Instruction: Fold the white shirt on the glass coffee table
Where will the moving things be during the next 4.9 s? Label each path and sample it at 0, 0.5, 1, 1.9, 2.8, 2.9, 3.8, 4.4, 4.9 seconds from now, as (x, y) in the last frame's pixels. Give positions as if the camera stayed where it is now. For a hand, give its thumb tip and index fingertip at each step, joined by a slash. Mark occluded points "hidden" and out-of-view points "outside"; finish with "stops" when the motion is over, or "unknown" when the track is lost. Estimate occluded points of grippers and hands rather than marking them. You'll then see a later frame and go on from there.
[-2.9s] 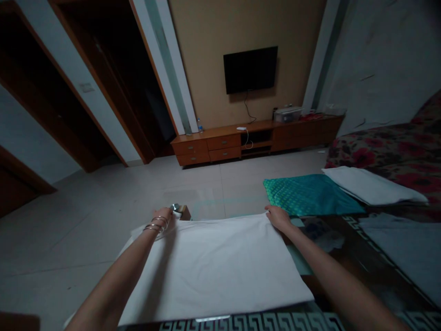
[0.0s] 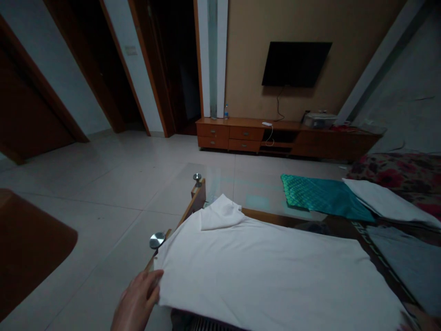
white T-shirt: (272, 276) (261, 263) (252, 254) (249, 252) (250, 251) (251, 251) (267, 254) (263, 257) (261, 257)
left hand: (156, 287)/(162, 276) (195, 244)/(199, 231) (193, 243)/(194, 228) (191, 244)/(192, 229) (188, 246)/(190, 231) (188, 241)/(191, 228) (219, 202)/(218, 200) (214, 203)/(216, 201) (219, 196)/(218, 195)

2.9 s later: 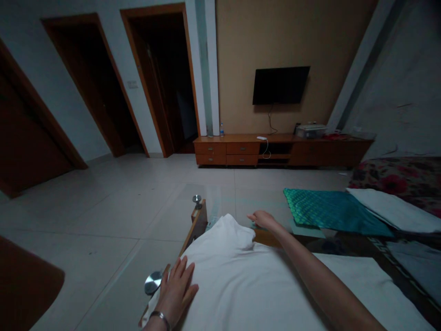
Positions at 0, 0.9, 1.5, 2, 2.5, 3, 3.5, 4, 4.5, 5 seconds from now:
white T-shirt: (265, 287) (285, 291) (281, 296) (278, 294) (278, 291) (276, 288) (276, 291) (277, 291) (282, 302) (277, 292)
left hand: (192, 279)/(195, 261) (224, 227)/(222, 225) (218, 229)/(220, 226) (223, 219)/(222, 218) (222, 217)/(220, 216) (216, 215)/(216, 216) (214, 212)/(214, 213) (212, 211)/(213, 212) (217, 234)/(220, 224) (220, 208)/(220, 205)
right hand: (247, 215)/(253, 223) (250, 239)/(245, 235) (248, 231)/(248, 229) (248, 235)/(244, 231) (249, 228)/(246, 226) (251, 227)/(253, 231) (251, 224)/(249, 223) (258, 224)/(251, 220) (245, 253)/(242, 254) (258, 230)/(254, 223)

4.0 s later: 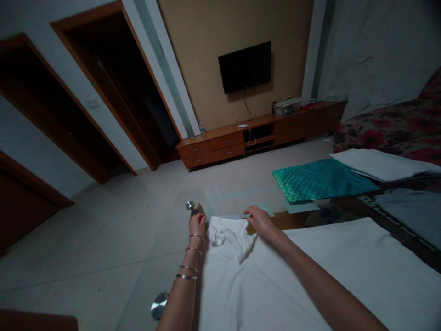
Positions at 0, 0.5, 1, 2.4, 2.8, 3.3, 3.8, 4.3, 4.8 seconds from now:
white T-shirt: (283, 280) (288, 292) (282, 282) (270, 280) (272, 264) (280, 265) (273, 294) (280, 297) (300, 309)
left hand: (204, 217)/(206, 218) (212, 240)/(214, 229) (209, 213)/(210, 209) (205, 241)/(201, 243) (200, 241)/(200, 245) (192, 243)/(190, 245) (213, 267)/(212, 248) outside/(158, 319) (181, 326)/(172, 302)
right hand: (251, 219)/(244, 216) (242, 253)/(240, 254) (252, 224)/(247, 218) (225, 214)/(228, 214) (216, 212)/(216, 212) (219, 210)/(219, 210) (234, 232)/(230, 227) (330, 282)/(316, 256) (376, 286)/(362, 261)

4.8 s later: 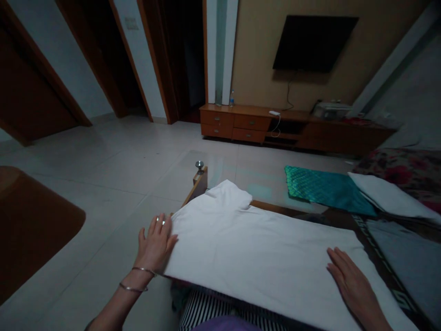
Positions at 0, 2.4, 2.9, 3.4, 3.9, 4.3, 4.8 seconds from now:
white T-shirt: (265, 256) (254, 250) (268, 245) (260, 257) (261, 262) stops
left hand: (176, 233)/(173, 217) (229, 235)/(232, 220) unknown
right hand: (327, 266)/(327, 250) (224, 204)/(219, 199) (230, 252)/(227, 253) (258, 211)/(254, 211) (255, 224)/(247, 209) (255, 223)/(249, 207) (257, 222)/(251, 220)

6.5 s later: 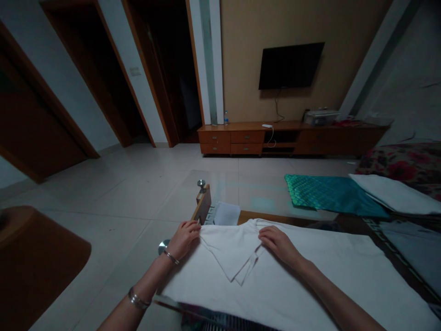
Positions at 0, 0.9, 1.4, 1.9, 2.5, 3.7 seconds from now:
white T-shirt: (274, 276) (275, 272) (276, 272) (275, 272) (275, 272) (282, 256)
left hand: (198, 235)/(203, 238) (244, 280)/(249, 280) (238, 272)/(246, 274) (238, 277)/(243, 281) (238, 278)/(244, 283) (243, 240)/(251, 230)
right hand: (262, 237)/(259, 238) (270, 239)/(267, 235) (270, 239)/(268, 237) (278, 231)/(274, 232) (274, 228)/(271, 229) (304, 241)/(301, 229)

